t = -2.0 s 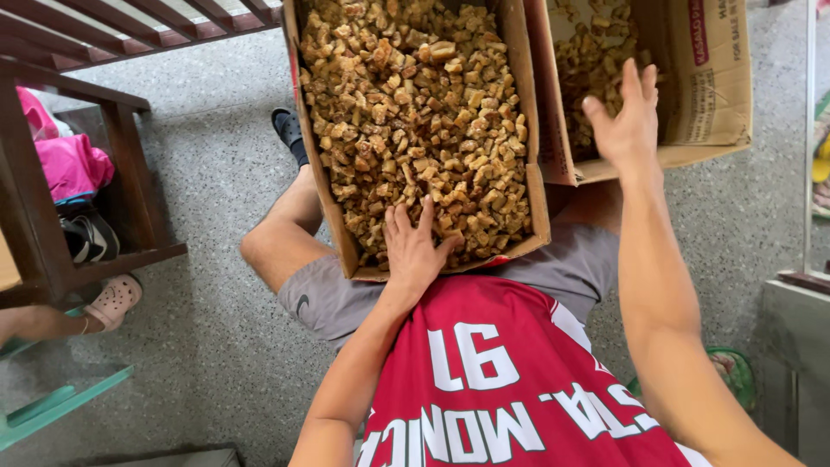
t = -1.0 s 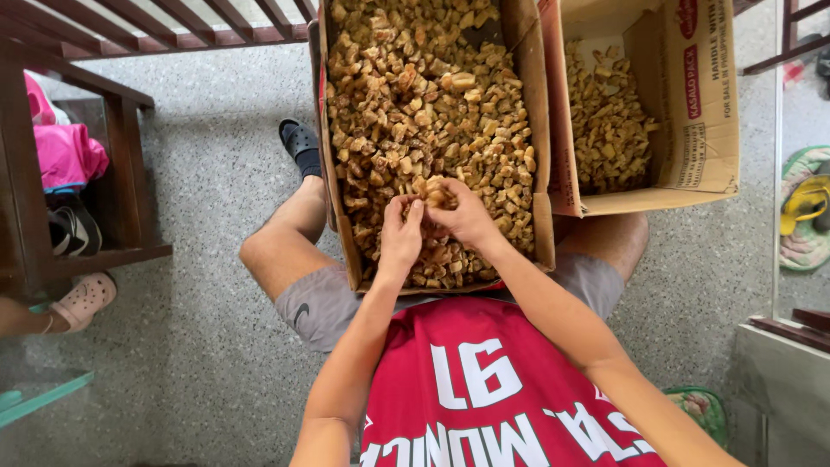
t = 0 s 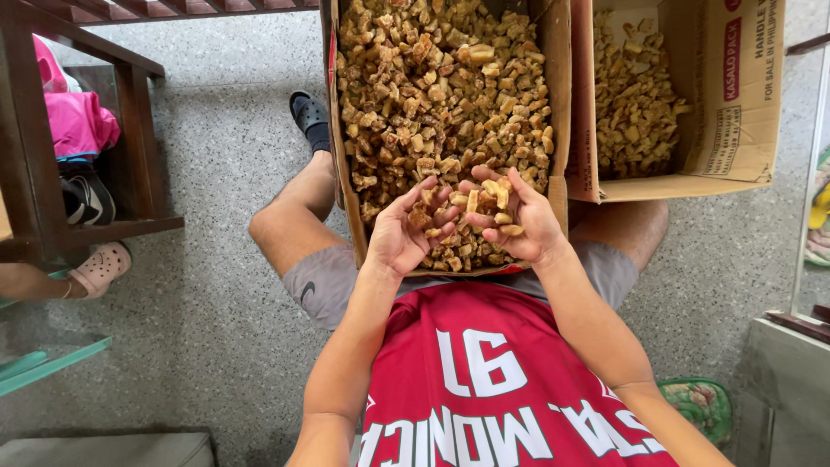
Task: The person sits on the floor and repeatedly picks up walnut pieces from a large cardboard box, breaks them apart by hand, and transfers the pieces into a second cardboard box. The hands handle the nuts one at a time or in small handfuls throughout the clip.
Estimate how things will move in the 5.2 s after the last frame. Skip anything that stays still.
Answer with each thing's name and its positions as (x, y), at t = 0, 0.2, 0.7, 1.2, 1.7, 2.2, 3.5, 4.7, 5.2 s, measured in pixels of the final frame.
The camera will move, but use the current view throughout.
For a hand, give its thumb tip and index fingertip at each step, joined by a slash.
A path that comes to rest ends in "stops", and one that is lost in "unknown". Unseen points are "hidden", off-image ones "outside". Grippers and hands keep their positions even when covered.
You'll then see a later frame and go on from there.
handful of walnut pieces: (472, 210) (469, 209) (466, 209) (456, 205) (462, 210) (551, 164) hidden hidden hidden
left hand: (413, 189)/(433, 178) (415, 194)/(435, 184) (420, 194)/(442, 183) (402, 187)/(434, 177) (418, 194)/(462, 179) (417, 189)/(431, 175) (443, 166)/(441, 144) (440, 195)/(443, 177) (458, 208)/(454, 184)
right hand: (518, 168)/(476, 171) (512, 171)/(469, 174) (505, 174)/(468, 172) (500, 178)/(472, 176) (482, 184)/(458, 183) (578, 141)/(557, 131) (483, 102)/(488, 75) (488, 188)/(467, 179) (479, 191)/(468, 172)

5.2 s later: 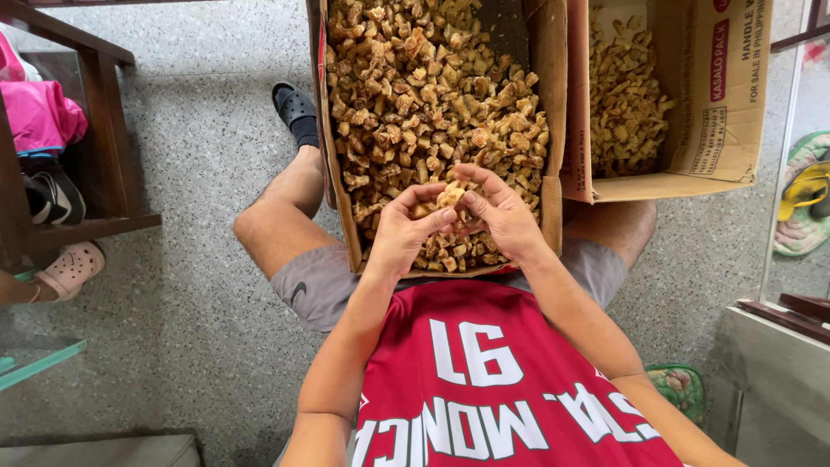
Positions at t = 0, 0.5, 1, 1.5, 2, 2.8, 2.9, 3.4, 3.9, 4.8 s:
handful of walnut pieces: (453, 202) (447, 200) (451, 200) (459, 214) (449, 202) (468, 210) (471, 211) (475, 196) (469, 191) (516, 180)
left hand: (450, 211)/(445, 186) (452, 217)/(441, 205) (462, 219)/(445, 212) (445, 225)/(443, 211) (435, 199)/(430, 195) (449, 206)/(455, 193) (449, 202)/(454, 190) (472, 204)/(472, 181) (417, 205)/(424, 194) (440, 214)/(439, 186)
right hand: (471, 193)/(459, 174) (463, 201)/(449, 191) (467, 193)/(466, 186) (470, 193)/(459, 199) (453, 212)/(453, 192) (479, 183)/(464, 193) (481, 176)/(466, 188) (477, 175)/(456, 179) (491, 167)/(469, 167) (537, 156)/(518, 162)

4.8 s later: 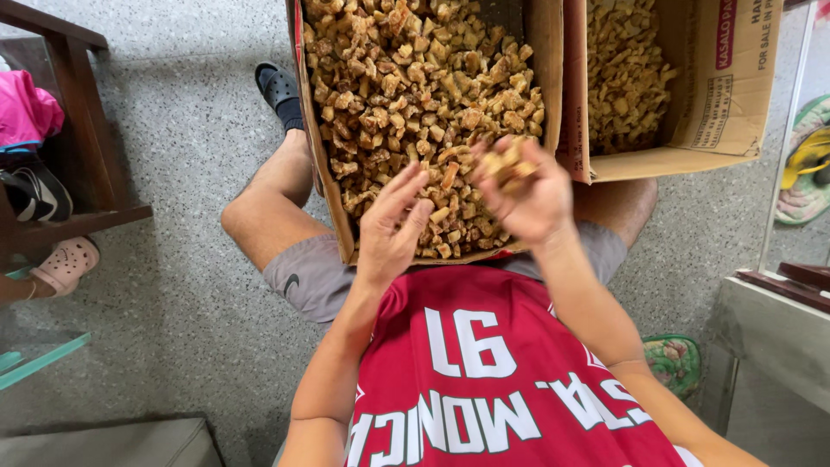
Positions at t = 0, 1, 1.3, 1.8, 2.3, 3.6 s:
handful of walnut pieces: hidden (416, 187) (428, 194) (430, 208) (436, 205) hidden
left hand: (429, 206)/(426, 176) (383, 170)/(403, 165) (392, 171)/(423, 167) (381, 202)/(416, 166) (382, 209)/(417, 172) (424, 223)/(429, 181)
right hand: (530, 139)/(509, 146) (430, 198)/(437, 156) (468, 173)/(451, 159) (489, 170)/(455, 167) (497, 173)/(462, 164) (619, 73)/(637, 43)

